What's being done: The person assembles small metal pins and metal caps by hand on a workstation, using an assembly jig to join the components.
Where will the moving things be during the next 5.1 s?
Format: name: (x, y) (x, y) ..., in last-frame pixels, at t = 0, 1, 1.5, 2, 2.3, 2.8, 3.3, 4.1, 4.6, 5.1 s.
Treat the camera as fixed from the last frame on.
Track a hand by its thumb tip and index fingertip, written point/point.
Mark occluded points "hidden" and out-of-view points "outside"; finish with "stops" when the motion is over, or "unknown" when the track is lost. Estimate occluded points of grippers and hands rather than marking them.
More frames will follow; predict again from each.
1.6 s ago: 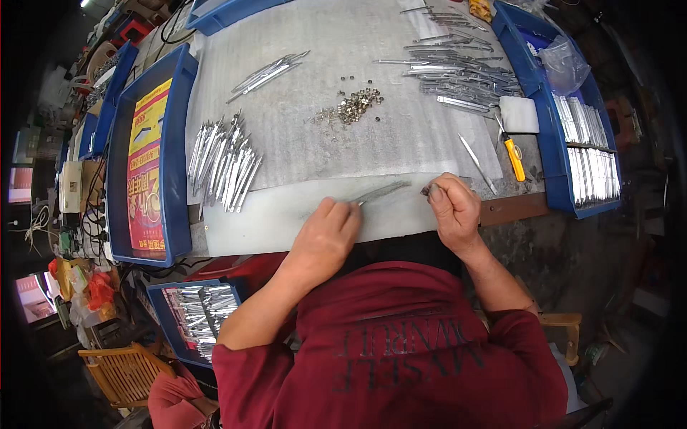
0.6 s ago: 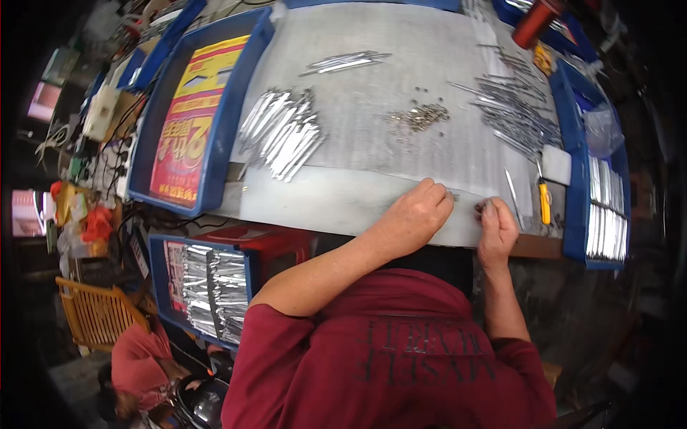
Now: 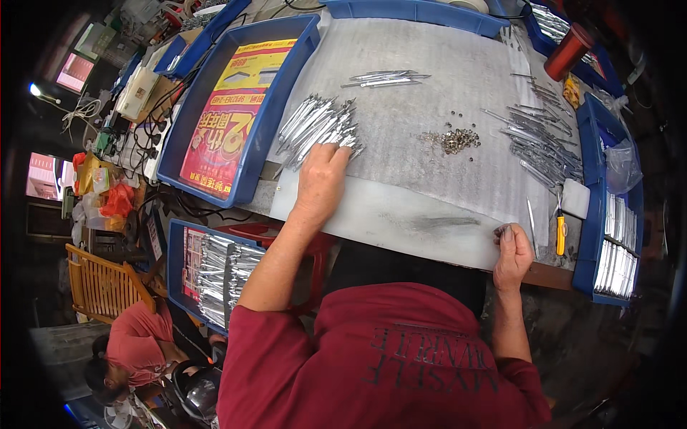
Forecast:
slim silver metal rod: hidden (399, 78) (417, 114) (440, 211) (440, 217) (427, 215) (424, 215) (421, 208) (419, 204) (429, 196)
left hand: (342, 162)/(347, 152) (385, 95)/(380, 90) (400, 120)/(395, 117) (426, 215)/(423, 210) (433, 223)/(440, 220) (419, 222)/(425, 219) (416, 221)/(422, 218) unknown

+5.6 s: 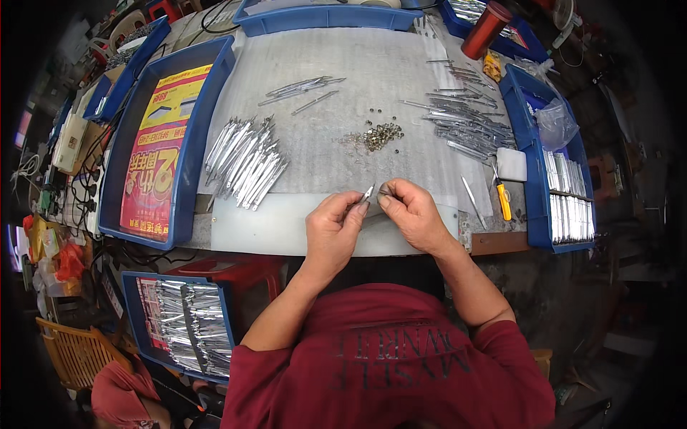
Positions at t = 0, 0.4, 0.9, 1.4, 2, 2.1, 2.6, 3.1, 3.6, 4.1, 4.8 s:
left hand: (362, 205)/(361, 198) (363, 203)/(368, 199) (366, 205)/(372, 201) (368, 205)/(373, 200) (370, 205)/(377, 201) (370, 204)/(377, 202) (362, 202)/(370, 201) (355, 202)/(361, 202) (357, 202)/(361, 194) (358, 202)/(361, 190) (373, 203)/(377, 189)
right hand: (381, 200)/(380, 197) (382, 199)/(381, 197) (380, 198)/(379, 197) (381, 195)/(382, 196) (383, 193)/(381, 197) (383, 192)/(381, 196) (412, 165)/(410, 160) (403, 151)/(405, 149) (408, 148)/(408, 146) (396, 175)/(394, 176) (389, 189)/(383, 190)

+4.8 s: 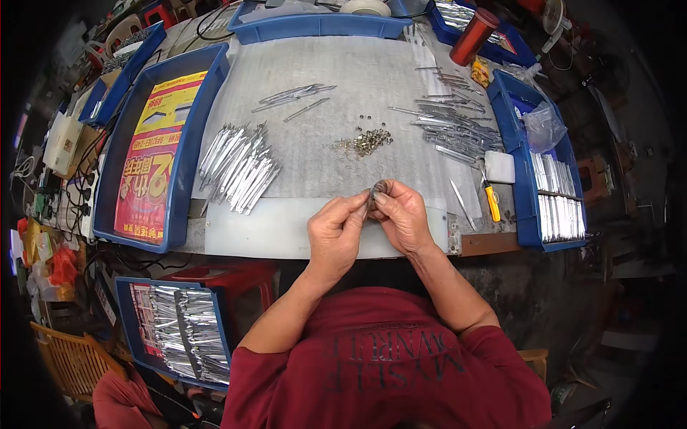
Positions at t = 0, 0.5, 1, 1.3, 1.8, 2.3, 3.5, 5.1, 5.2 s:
slim silver metal rod: (369, 199) (369, 195) (358, 175) (352, 176) (340, 189) (341, 192) (370, 202) stops
left hand: (363, 206)/(367, 193) (362, 203)/(366, 190) (356, 183)/(358, 172) (351, 179)/(353, 168) (335, 202)/(338, 188) (336, 205)/(339, 191) (364, 207)/(369, 194) stops
right hand: (378, 192)/(373, 193) (382, 184)/(368, 190) (381, 171)/(374, 175) (393, 178)/(383, 177) (363, 218)/(367, 215) (366, 214)/(366, 211) (379, 191)/(370, 194) (388, 181)/(383, 184) (388, 180)/(385, 183)

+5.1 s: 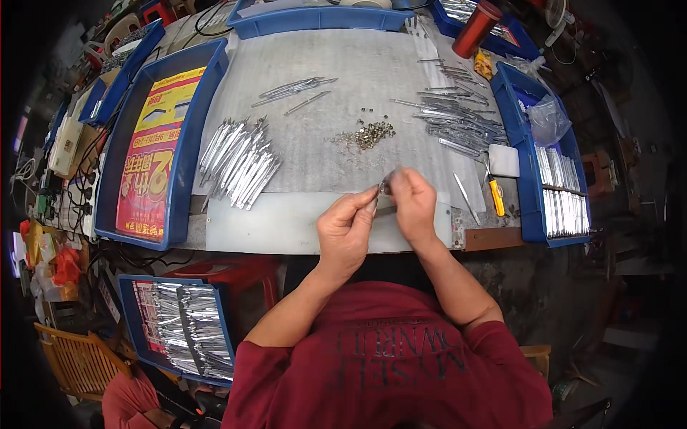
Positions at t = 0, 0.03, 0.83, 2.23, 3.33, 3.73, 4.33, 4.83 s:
slim silver metal rod: (378, 195) (378, 195) (382, 197) (361, 221) (368, 184) (275, 172) hidden hidden
slim silver metal rod: (307, 103) (307, 103) (307, 103) (307, 103) (307, 103) (307, 103) (310, 101) (337, 121)
left hand: (372, 201)/(376, 188) (371, 201)/(376, 188) (376, 204)/(379, 190) (344, 241)/(361, 224) (356, 202)/(370, 184) (268, 180)/(268, 168) (298, 111)/(297, 105) (317, 136)/(316, 130)
right hand: (392, 174)/(387, 177) (392, 174)/(388, 176) (385, 189)/(390, 191) (423, 204)/(421, 205) (437, 204)/(430, 202) (434, 203)/(427, 200) (431, 204)/(425, 208) (426, 206)/(423, 209)

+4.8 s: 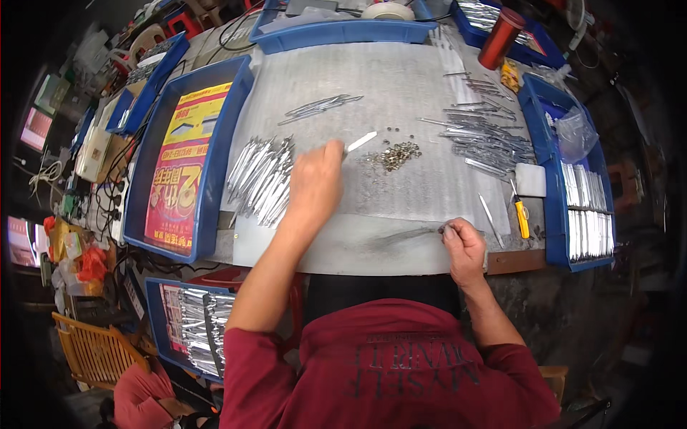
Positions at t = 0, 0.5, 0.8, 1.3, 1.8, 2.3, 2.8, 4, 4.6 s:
slim silver metal rod: (357, 144) (393, 229) (392, 234) (376, 233) (369, 226) (373, 206) (382, 210) (389, 214) (390, 215)
left hand: (338, 158)/(336, 152) (373, 239)/(374, 235) (386, 243)/(389, 233) (369, 245)/(373, 240) (364, 237)/(369, 230) (375, 216)/(371, 203) (383, 220)/(381, 203) (384, 222)/(388, 214) (386, 228)/(385, 217)
right hand: (446, 228)/(444, 230) (414, 215)/(408, 213) (404, 224)/(397, 222) (387, 178)/(389, 173) (390, 174)/(391, 174) (394, 198)/(394, 205) (392, 213)/(390, 219) (400, 217)/(401, 213) (392, 217)/(392, 216)

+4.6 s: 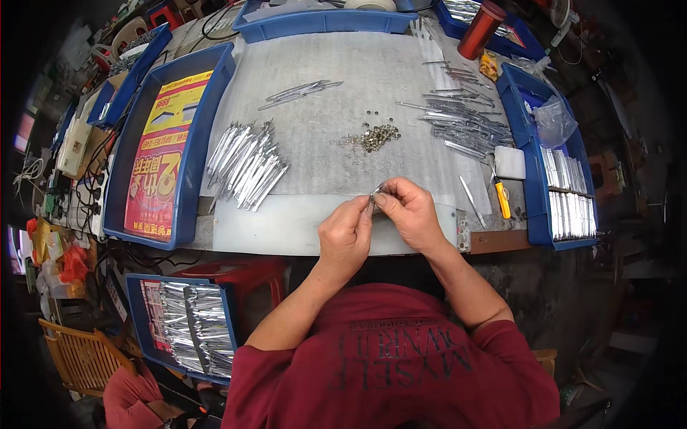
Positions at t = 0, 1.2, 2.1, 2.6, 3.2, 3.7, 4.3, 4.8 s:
left hand: (370, 207)/(369, 196) (359, 202)/(360, 196) (360, 203)/(362, 197) (365, 202)/(365, 190) (374, 200)/(381, 187) (377, 201)/(382, 189) unknown
right hand: (376, 196)/(376, 196) (412, 139)/(414, 135) (409, 135)/(411, 133) (398, 171)/(396, 168) (395, 189)/(393, 188) (394, 190)/(389, 190) (396, 188)/(389, 186) (395, 186)/(382, 190)

